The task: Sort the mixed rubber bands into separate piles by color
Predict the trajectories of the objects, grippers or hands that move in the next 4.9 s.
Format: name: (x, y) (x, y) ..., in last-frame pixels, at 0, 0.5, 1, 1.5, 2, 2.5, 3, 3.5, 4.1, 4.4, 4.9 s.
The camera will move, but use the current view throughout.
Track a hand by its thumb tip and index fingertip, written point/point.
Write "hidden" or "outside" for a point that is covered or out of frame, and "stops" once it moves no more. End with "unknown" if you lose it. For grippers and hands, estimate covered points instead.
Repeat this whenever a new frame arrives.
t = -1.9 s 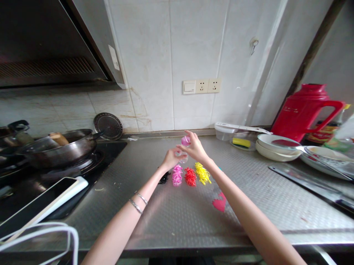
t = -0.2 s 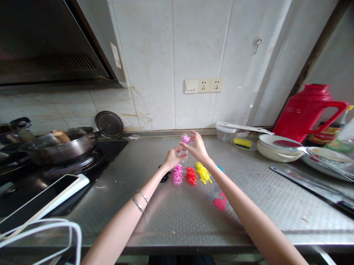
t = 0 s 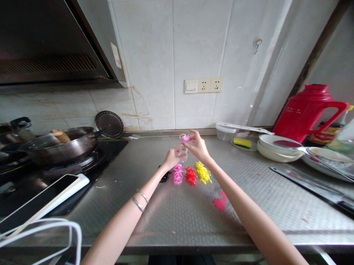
small clear plastic bottle: (183, 152) (183, 153) (184, 153) (183, 152) (184, 153) (183, 151) (184, 152) (184, 153) (183, 150) (179, 148) (172, 147)
pink bottle cap: (184, 138) (185, 139) (186, 140) (184, 140) (186, 139) (185, 140) (186, 140) (186, 140) (188, 137) (193, 142) (190, 153)
left hand: (186, 155)/(184, 153) (186, 155)/(183, 153) (186, 155)/(184, 153) (185, 154)/(183, 153) (186, 155)/(185, 152) (184, 155)/(183, 151) (185, 156)/(185, 151) (185, 156)/(185, 151) (184, 155)/(185, 151) (181, 153)/(180, 148) (175, 151)/(174, 148)
right hand: (184, 143)/(189, 131) (184, 144)/(188, 132) (184, 145)/(186, 134) (184, 144)/(184, 133) (183, 144)/(184, 135) (185, 143)/(183, 133) (184, 143)/(184, 135) (183, 144)/(184, 137) (187, 141)/(188, 130) (192, 144)/(192, 137) (189, 155)/(186, 147)

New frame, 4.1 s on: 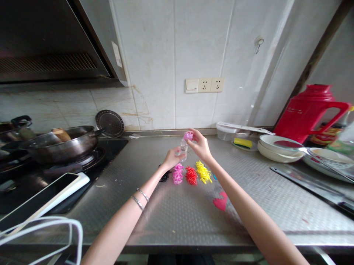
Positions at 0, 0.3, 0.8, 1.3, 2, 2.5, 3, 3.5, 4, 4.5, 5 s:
small clear plastic bottle: (184, 149) (180, 148) (173, 146) (170, 148) (170, 150) stops
pink bottle cap: (188, 136) (194, 142) (190, 152) (189, 155) (188, 157) hidden hidden hidden hidden hidden hidden
black rubber band: hidden hidden hidden hidden hidden hidden hidden hidden hidden (161, 166) (160, 156)
left hand: (185, 155)/(185, 151) (181, 153)/(180, 148) (175, 151)/(174, 147) (174, 152)/(172, 150) (172, 156)/(172, 151) (173, 157)/(171, 152) (170, 158)/(169, 153) (162, 167)/(161, 165) (162, 169)/(162, 167) (162, 167)/(162, 167) (158, 157)/(158, 158)
right hand: (188, 140)/(188, 130) (192, 144)/(192, 137) (189, 155)/(187, 147) (188, 157)/(186, 149) (186, 154)/(186, 145) (168, 150)/(171, 143) (168, 149)/(171, 147) stops

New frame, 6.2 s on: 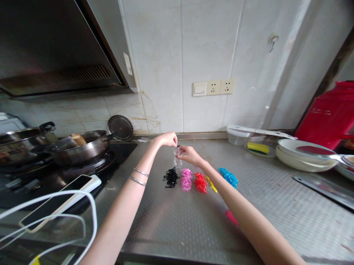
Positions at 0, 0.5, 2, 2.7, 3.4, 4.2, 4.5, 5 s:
black rubber band: (178, 146) (178, 164) hidden hidden hidden hidden hidden hidden
black rubber band: hidden hidden (171, 164) (175, 141) (179, 143) (179, 146) hidden hidden
left hand: (175, 147)/(176, 148) (172, 146)/(173, 147) (168, 166)/(168, 166) (174, 143)/(174, 143) (175, 145)/(177, 146) (175, 146)/(176, 149) (174, 143)/(175, 145) (169, 165)/(170, 165)

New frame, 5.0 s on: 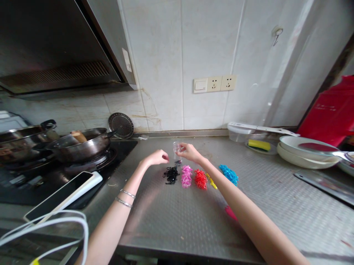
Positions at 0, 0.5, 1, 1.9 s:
black rubber band: hidden (172, 171) (171, 167) (175, 135)
left hand: (169, 162)/(170, 162) (170, 172)/(171, 171) (168, 168)/(171, 168) (174, 137)/(174, 137)

